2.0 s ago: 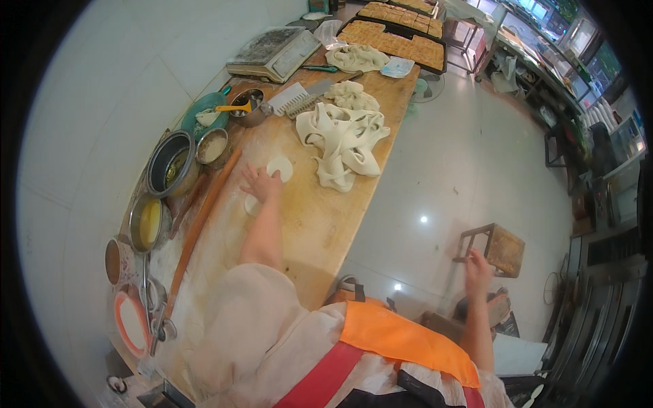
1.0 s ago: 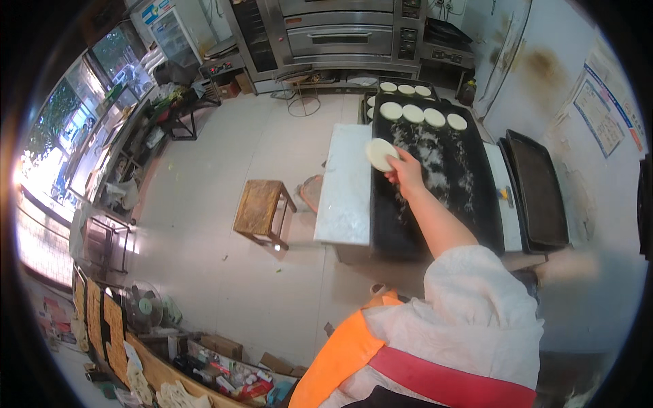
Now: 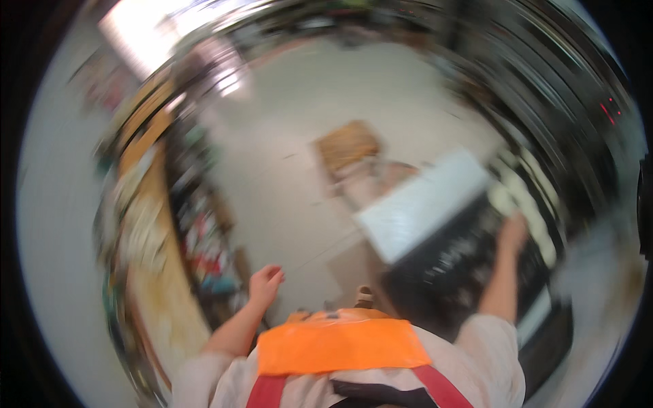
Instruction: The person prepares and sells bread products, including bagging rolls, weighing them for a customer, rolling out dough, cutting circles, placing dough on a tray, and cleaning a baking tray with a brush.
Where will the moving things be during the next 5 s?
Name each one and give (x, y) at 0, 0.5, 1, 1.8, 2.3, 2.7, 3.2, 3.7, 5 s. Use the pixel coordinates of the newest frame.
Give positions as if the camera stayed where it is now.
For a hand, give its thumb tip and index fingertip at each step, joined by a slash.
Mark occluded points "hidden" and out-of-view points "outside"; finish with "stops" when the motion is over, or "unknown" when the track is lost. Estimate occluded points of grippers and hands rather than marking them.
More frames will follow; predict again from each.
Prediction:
round dough disc: hidden (172, 321) (224, 313) (524, 240) stops
round dough disc: hidden hidden hidden (361, 260) (532, 261) (536, 265) stops
round dough disc: hidden hidden hidden hidden hidden hidden (215, 382) (236, 353) (485, 212)
round dough disc: hidden hidden hidden hidden hidden hidden (187, 385) hidden (500, 234)
left hand: (277, 273)/(278, 269) (175, 325)/(167, 330) (173, 327)/(165, 329) (346, 252)/(350, 240) (301, 277)/(296, 262) (214, 364)/(203, 367) (210, 380)/(207, 376) (239, 351)/(252, 349) (282, 287)/(277, 275)
right hand: (505, 217)/(515, 212) (280, 237)/(274, 224) (221, 312)/(227, 304) (507, 250)/(516, 241) (528, 261)/(542, 259) (447, 241)/(458, 228) (216, 376)/(205, 363) (238, 344)/(235, 335) (487, 237)/(505, 230)

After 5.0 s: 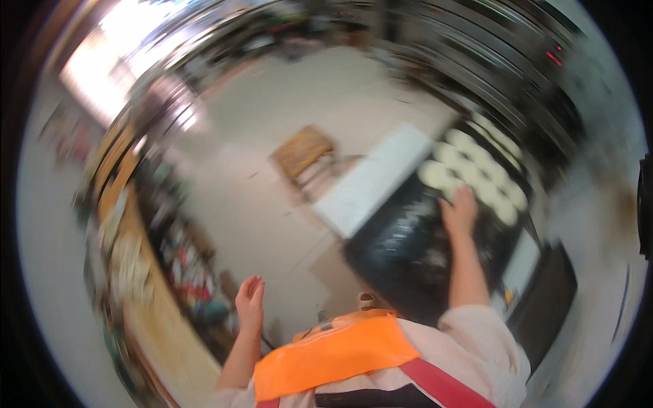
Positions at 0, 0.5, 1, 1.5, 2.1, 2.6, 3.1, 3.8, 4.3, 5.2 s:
round dough disc: hidden (192, 372) (238, 348) (478, 233) (478, 213) stops
round dough disc: (184, 400) (184, 400) hidden hidden (498, 237) stops
round dough disc: hidden hidden hidden hidden hidden hidden outside (343, 251) (417, 192) (417, 192)
round dough disc: hidden hidden hidden hidden hidden hidden outside (306, 355) (359, 265) hidden
left hand: (260, 288)/(254, 278) (190, 373)/(187, 379) (193, 382)/(186, 386) (186, 334)/(184, 326) (353, 274)/(354, 253) outside outside (203, 393)/(200, 394) (338, 282)/(338, 261) outside
right hand: (447, 199)/(463, 187) (268, 280)/(261, 267) (240, 344)/(242, 338) (473, 230)/(478, 226) (491, 240)/(502, 231) (409, 228)/(417, 213) (238, 401)/(228, 393) (351, 261)/(351, 242) (396, 250)/(397, 222) (251, 329)/(243, 316)

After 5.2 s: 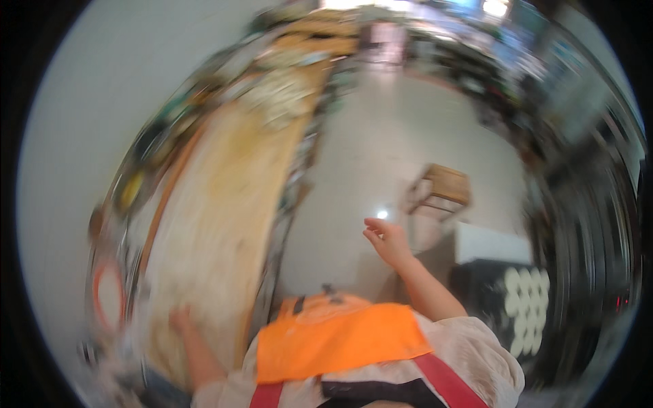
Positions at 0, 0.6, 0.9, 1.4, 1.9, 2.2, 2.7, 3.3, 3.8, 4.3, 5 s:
round dough disc: hidden (335, 261) (494, 296) (505, 327) stops
round dough disc: hidden hidden hidden (491, 324) hidden hidden hidden (502, 351) stops
round dough disc: hidden hidden hidden hidden hidden (221, 295) (336, 275) (495, 281) stops
round dough disc: hidden hidden hidden hidden hidden hidden hidden (376, 245) (495, 306) stops
round dough disc: hidden hidden hidden hidden hidden hidden hidden hidden hidden (214, 320) (414, 280)
left hand: (188, 306)/(179, 309) (175, 267)/(166, 269) (197, 219)/(194, 217) (473, 302)/(479, 292) (217, 268)/(206, 267) (215, 298)/(205, 292) (190, 252)/(182, 244) (370, 236)/(371, 231) (289, 268)/(282, 256) (212, 321)/(203, 319) (185, 291)/(177, 287)
right hand: (369, 236)/(371, 223) (333, 264)/(333, 257) (493, 306)/(499, 303) (488, 328)/(498, 317) (506, 343)/(505, 342) (434, 267)/(432, 260) (336, 267)/(336, 259) (492, 290)/(495, 288) (495, 315)/(500, 312) (395, 262)/(392, 256) (429, 288)/(434, 275)

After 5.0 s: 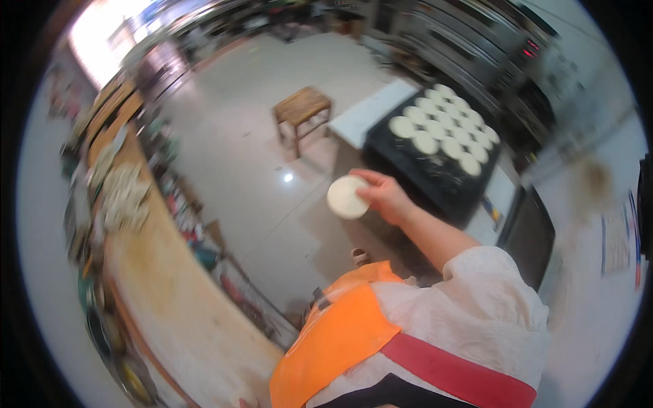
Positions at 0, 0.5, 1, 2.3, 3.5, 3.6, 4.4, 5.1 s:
round dough disc: (348, 197) (454, 161) (447, 164) stops
round dough disc: hidden (408, 183) (469, 176) stops
round dough disc: hidden hidden hidden (356, 151) (400, 141) stops
round dough disc: hidden hidden hidden hidden outside outside (346, 191) (447, 171)
left hand: (242, 396)/(235, 400) (394, 186)/(390, 176) (262, 285)/(247, 284) (238, 406)/outside outside outside (245, 402)/(236, 404) (440, 189)/(440, 184)
right hand: (365, 189)/(357, 177) (445, 176)/(444, 163) (462, 175)/(460, 174) (369, 148)/(363, 137) (353, 167)/(347, 162) (332, 179)/(326, 174) (354, 196)/(345, 176) (459, 201)/(458, 188)

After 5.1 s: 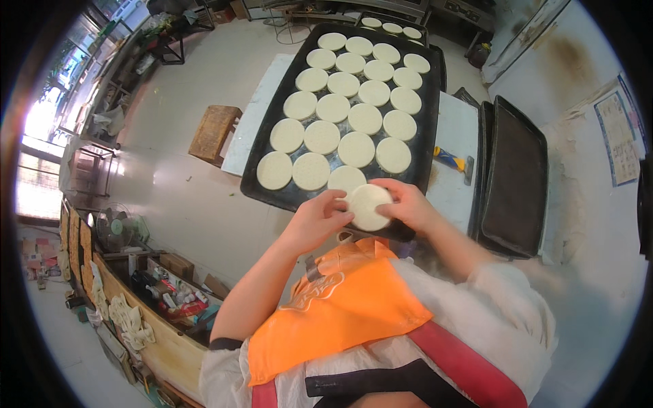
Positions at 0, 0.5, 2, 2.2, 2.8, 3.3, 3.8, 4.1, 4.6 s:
small steel saucepan: hidden hidden outside outside outside outside outside outside (127, 377)
left hand: (342, 216)/(345, 201) (232, 237)/(235, 234) outside/(205, 403) outside/(205, 404) outside/(202, 403) outside/(203, 402) outside/(203, 402) outside/(203, 403) (180, 378)/(187, 376)
right hand: (380, 209)/(378, 180) (356, 136)/(356, 133) (171, 407)/(168, 406) outside/(176, 407) (154, 407)/outside outside outside (158, 400)/(160, 400) (146, 358)/(142, 352)

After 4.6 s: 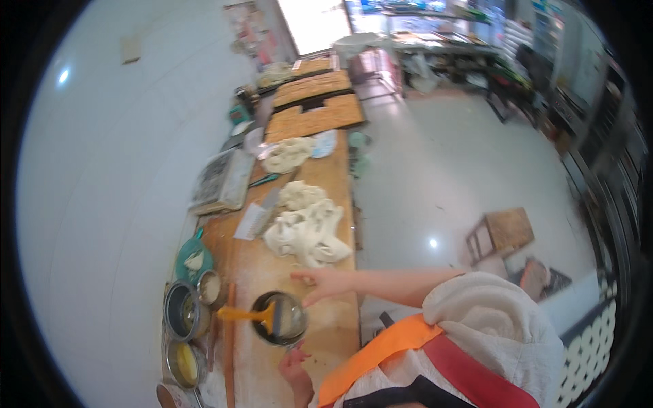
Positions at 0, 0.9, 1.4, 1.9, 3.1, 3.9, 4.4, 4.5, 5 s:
small steel saucepan: (279, 318) (573, 310) (573, 305) (587, 295) (577, 292) (549, 319) (352, 325) (307, 330) hidden
yellow-handled pastry brush: (259, 316) (542, 371) (570, 360) (586, 337) hidden (594, 350) (366, 330) (366, 330) hidden
left hand: (293, 349)/(304, 358) (560, 312)/(550, 321) (561, 305)/(550, 309) (575, 300)/(564, 308) (567, 300)/(559, 309) (532, 334)/(524, 340) (350, 356)/(358, 355) (319, 346)/(325, 345) (531, 338)/(525, 334)
right hand: (303, 303)/(294, 281) (566, 381)/(564, 381) (586, 365)/(583, 367) (600, 339)/(597, 342) unknown

